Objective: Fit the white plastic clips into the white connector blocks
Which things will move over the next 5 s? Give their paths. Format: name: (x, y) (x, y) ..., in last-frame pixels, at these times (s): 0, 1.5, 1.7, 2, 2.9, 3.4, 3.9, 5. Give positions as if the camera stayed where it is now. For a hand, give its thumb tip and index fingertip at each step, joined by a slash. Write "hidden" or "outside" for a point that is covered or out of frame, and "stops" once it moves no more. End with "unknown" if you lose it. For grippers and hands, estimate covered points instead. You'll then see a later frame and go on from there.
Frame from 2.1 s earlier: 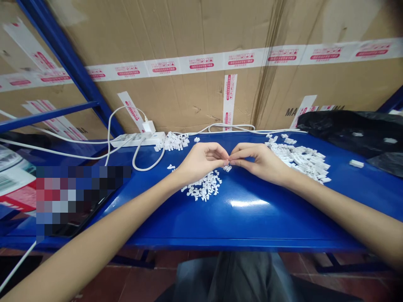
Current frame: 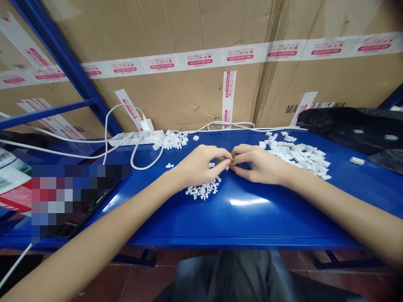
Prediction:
left hand: (228, 163)/(233, 165) (222, 161)/(225, 165) (224, 161)/(227, 160) (227, 156)/(229, 147) (225, 169)/(233, 156) (224, 169)/(230, 168) (223, 166)/(232, 165) (223, 166)/(229, 172)

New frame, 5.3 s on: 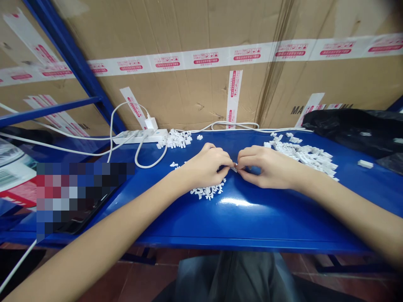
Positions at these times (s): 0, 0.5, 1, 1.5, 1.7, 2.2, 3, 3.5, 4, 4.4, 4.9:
white connector block: (234, 167) (234, 167) hidden hidden hidden (201, 137) hidden hidden hidden hidden hidden
left hand: (227, 167)/(234, 173) (230, 170)/(233, 174) (218, 157)/(214, 163) (199, 149)/(195, 152) (196, 144)/(193, 146) (203, 140)/(200, 142) (215, 140)/(216, 144) (217, 136)/(228, 152) (221, 139)/(228, 152) (223, 166)/(222, 163) (222, 136)/(219, 146)
right hand: (242, 171)/(243, 178) (243, 173)/(245, 179) (238, 166)/(229, 166) (243, 158)/(234, 159) (246, 156)/(236, 157) (266, 138)/(264, 139) (270, 136)/(267, 133) (260, 141)/(252, 141) (235, 162)/(227, 161) (233, 159)/(231, 158) (230, 163)/(221, 160)

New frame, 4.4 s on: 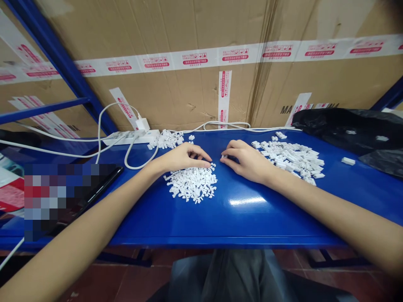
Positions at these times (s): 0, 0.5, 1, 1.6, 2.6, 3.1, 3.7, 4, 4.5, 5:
white connector block: (224, 157) (222, 156) (221, 156) (221, 156) (229, 153) stops
small white plastic clip: hidden hidden hidden (223, 163) (228, 149) (230, 142) (228, 146) stops
left hand: (211, 166)/(211, 163) (210, 137)/(209, 146) (224, 139)/(220, 147) (234, 138)/(231, 143) (232, 156)/(231, 153) (233, 153)/(229, 150) stops
right hand: (221, 159)/(220, 158) (217, 163)/(210, 160) (223, 162)/(214, 167) (226, 167)/(223, 170) (240, 145)/(231, 149) (237, 142)/(228, 144) (236, 145)/(226, 148) (235, 145)/(226, 147) (235, 146)/(227, 146) (236, 147)/(229, 148)

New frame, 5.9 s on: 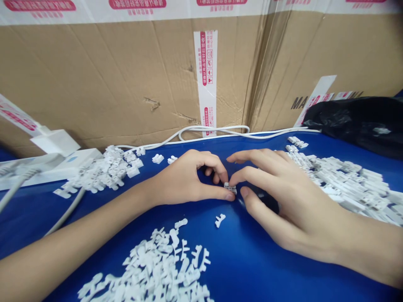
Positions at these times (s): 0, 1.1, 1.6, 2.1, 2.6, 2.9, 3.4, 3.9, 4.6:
small white plastic clip: (220, 221) (237, 189) (235, 189) (233, 189) (234, 190) (232, 188) (234, 187) (231, 189) (233, 205)
right hand: (247, 193)/(236, 191) (246, 190)/(237, 194) (241, 186)/(235, 196) (245, 189)/(228, 195) (243, 192)/(234, 198) (247, 194)/(235, 198) (247, 191)/(236, 197) (238, 193)/(232, 197) (238, 184)/(232, 187)

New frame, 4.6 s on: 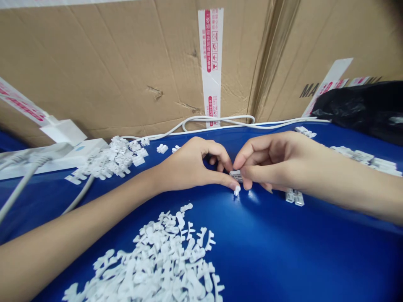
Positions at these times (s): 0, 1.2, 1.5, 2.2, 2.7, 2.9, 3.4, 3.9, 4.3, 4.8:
white connector block: (236, 175) (235, 177) (234, 177) (236, 177) (236, 178) (235, 176) (203, 137) (130, 158) hidden hidden
white connector block: hidden hidden hidden hidden hidden hidden (255, 166) (255, 165) (244, 235) (247, 238)
small white plastic clip: (237, 191) (237, 176) (236, 176) (237, 179) (238, 179) (237, 178) hidden hidden hidden hidden
left hand: (243, 189)/(231, 177) (237, 191)/(235, 178) (237, 191)/(234, 178) (236, 189)/(234, 178) (236, 189)/(234, 177) (237, 186)/(235, 176) (202, 141)/(199, 142) (144, 148)/(138, 154) (141, 158)/(144, 161) (152, 167)/(155, 174)
right hand: (243, 171)/(236, 174) (260, 183)/(239, 184) (262, 186)/(241, 187) (259, 184)/(240, 181) (255, 185)/(238, 184) (255, 183)/(241, 179) (256, 164)/(245, 157) (256, 164)/(247, 162) (244, 231)/(232, 229) (219, 270)/(211, 267)

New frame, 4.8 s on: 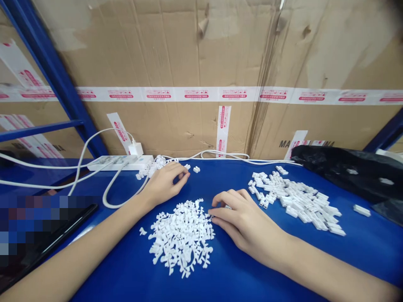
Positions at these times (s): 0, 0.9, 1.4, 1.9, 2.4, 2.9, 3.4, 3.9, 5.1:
small white plastic clip: (210, 216) (231, 202) (230, 205) (231, 205) (231, 208) (232, 209) hidden hidden hidden
right hand: (216, 217)/(212, 222) (238, 203)/(234, 209) (235, 206)/(232, 211) (236, 207)/(232, 213) (236, 208)/(234, 216) (241, 208)/(235, 215) (227, 227)/(220, 228) (221, 236)/(212, 243) (221, 250)/(215, 253)

